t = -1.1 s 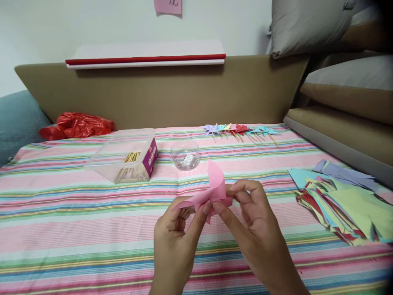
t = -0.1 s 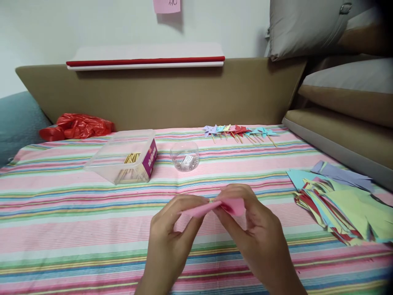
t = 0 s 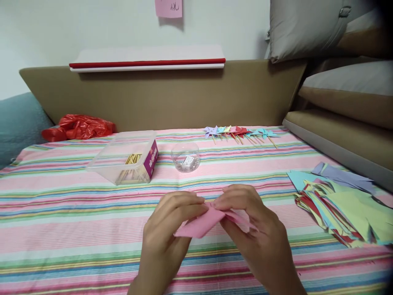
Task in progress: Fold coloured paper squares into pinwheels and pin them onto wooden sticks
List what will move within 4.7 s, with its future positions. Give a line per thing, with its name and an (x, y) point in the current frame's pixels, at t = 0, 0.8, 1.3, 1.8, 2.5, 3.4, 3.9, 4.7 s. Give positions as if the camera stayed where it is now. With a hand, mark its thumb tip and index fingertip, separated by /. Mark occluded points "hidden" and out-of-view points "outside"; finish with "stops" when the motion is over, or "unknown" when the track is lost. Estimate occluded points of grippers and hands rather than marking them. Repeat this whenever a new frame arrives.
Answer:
pink paper pinwheel: (211, 219) (229, 203) (227, 200) (218, 199) (257, 205) (247, 238) (238, 231) (236, 247)
wooden stick: hidden hidden hidden hidden (185, 188) (217, 219) (225, 216) (221, 223)
left hand: (196, 214)/(210, 212) (130, 196)/(136, 192) (137, 153)/(133, 148) (144, 155)/(141, 151) (183, 215)/(185, 238) (205, 238)/(214, 250) (207, 236)/(209, 250) (199, 236)/(205, 237)
right hand: (221, 209)/(216, 211) (225, 202)/(223, 204) (225, 200)/(223, 201) (218, 197)/(215, 203) (253, 212)/(244, 213) (246, 239)/(253, 232) (239, 230)/(243, 232) (243, 245)/(236, 240)

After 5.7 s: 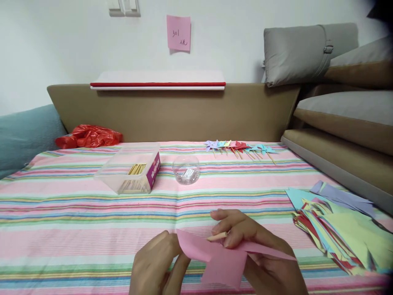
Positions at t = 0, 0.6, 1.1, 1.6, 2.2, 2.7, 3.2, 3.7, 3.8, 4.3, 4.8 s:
pink paper pinwheel: (224, 256) (220, 246) (232, 221) (226, 221) (200, 201) (155, 199) (193, 169) (195, 148) (196, 149) (193, 147) (202, 147)
wooden stick: (216, 238) (218, 235) (213, 233) (207, 231) (194, 221) (181, 212) (228, 187) (211, 158) (212, 158) (207, 157) hidden
left hand: (183, 245)/(193, 256) (181, 252)/(198, 251) (197, 248)/(203, 252) (203, 243)/(209, 238) (199, 229)/(201, 235) (185, 215)/(190, 219) (211, 241)/(215, 246) (227, 259)/(223, 253) (228, 262)/(223, 253) (223, 262)/(224, 254) (220, 248)/(219, 248)
right hand: (232, 252)/(224, 248) (231, 238)/(234, 236) (227, 219)/(225, 202) (224, 219)/(219, 209) (232, 212)/(240, 181) (174, 246)/(177, 263) (223, 201)/(224, 211) (207, 159)/(210, 159) (206, 161)/(209, 160) (206, 165)/(209, 163) (338, 213)/(339, 204)

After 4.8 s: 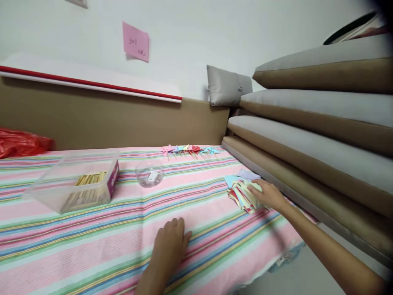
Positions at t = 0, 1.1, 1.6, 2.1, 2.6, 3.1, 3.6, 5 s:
yellow paper square: (252, 188) (251, 191) (255, 189) (272, 169) (163, 219) (164, 222) (172, 219) (164, 219)
left hand: (184, 231)/(184, 232) (205, 254)/(199, 236) (209, 256)/(204, 237) (208, 252)/(205, 244) (157, 210)/(162, 201) (159, 209)/(162, 204) (170, 215)/(172, 213) (161, 219)/(165, 208)
right hand: (248, 187)/(248, 182) (246, 195)/(248, 190) (253, 191)/(253, 190) (275, 166)/(268, 167) (173, 200)/(163, 198) (174, 215)/(170, 207) (178, 213)/(177, 205) (176, 234)/(167, 237)

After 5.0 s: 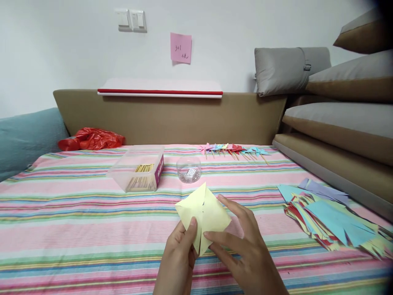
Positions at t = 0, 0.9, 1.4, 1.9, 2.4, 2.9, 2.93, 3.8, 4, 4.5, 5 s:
yellow paper square: (203, 216) (206, 211) (207, 215) (204, 216) (204, 217) (218, 239) (219, 239) (213, 239) (214, 227) (215, 219) (195, 209)
left hand: (200, 216)/(203, 204) (203, 218)/(211, 211) (210, 221)/(215, 215) (210, 221)/(212, 215) (208, 219)/(208, 213) (222, 240)/(218, 215) (222, 241)/(218, 215) (217, 242)/(213, 215) (214, 232)/(207, 207) (212, 218)/(214, 232) (195, 209)/(196, 220)
right hand: (215, 236)/(206, 236) (218, 219)/(215, 227) (214, 221)/(213, 231) (214, 222)/(215, 232) (213, 223)/(216, 228) (220, 234)/(212, 228) (220, 235)/(212, 229) (214, 238)/(209, 233) (217, 227)/(211, 217) (216, 220)/(213, 206) (228, 220)/(235, 197)

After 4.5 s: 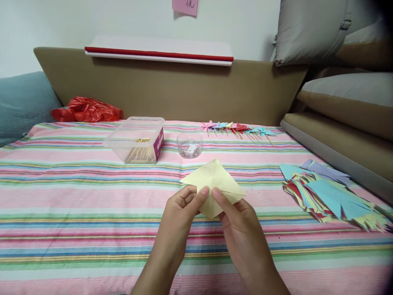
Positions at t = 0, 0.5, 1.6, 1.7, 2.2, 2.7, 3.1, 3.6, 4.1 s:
yellow paper square: (212, 188) (192, 178) (205, 182) (206, 182) (208, 182) (209, 182) (207, 183) (215, 197) (221, 187)
left hand: (209, 186)/(210, 200) (192, 178)/(193, 188) (206, 185)/(201, 202) (207, 185)/(202, 202) (211, 187)/(207, 202) (213, 191)/(207, 204) (207, 187)/(197, 207) (212, 199)/(206, 212) (209, 191)/(207, 187)
right hand: (213, 187)/(211, 176) (226, 189)/(235, 168) (212, 193)/(211, 198) (212, 193)/(211, 198) (212, 193)/(214, 200) (212, 194)/(214, 200) (217, 190)/(232, 183) (217, 198)/(209, 188) (222, 188)/(214, 182)

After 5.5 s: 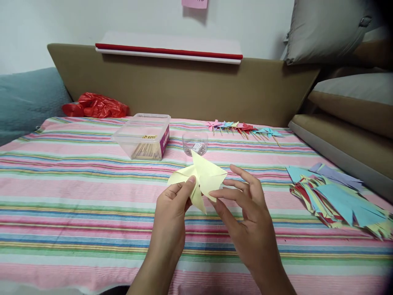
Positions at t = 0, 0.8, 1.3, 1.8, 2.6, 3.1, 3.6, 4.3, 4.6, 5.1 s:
yellow paper square: (198, 179) (211, 183) (215, 183) (214, 184) (223, 206) (232, 185) (224, 186) (216, 186) (201, 182) (200, 183)
left hand: (199, 180)/(201, 181) (216, 184)/(216, 194) (218, 186)/(214, 201) (216, 185)/(207, 205) (222, 202)/(217, 215) (219, 192)/(214, 185) (219, 186)/(219, 189) (218, 184)/(215, 197) (198, 175)/(201, 185) (200, 177)/(199, 191)
right hand: (216, 198)/(210, 197) (219, 191)/(219, 195) (219, 191)/(220, 196) (221, 189)/(224, 187) (220, 203)/(214, 204) (234, 186)/(230, 175) (226, 186)/(220, 176) (218, 187)/(214, 179) (231, 188)/(232, 179) (212, 204)/(208, 206)

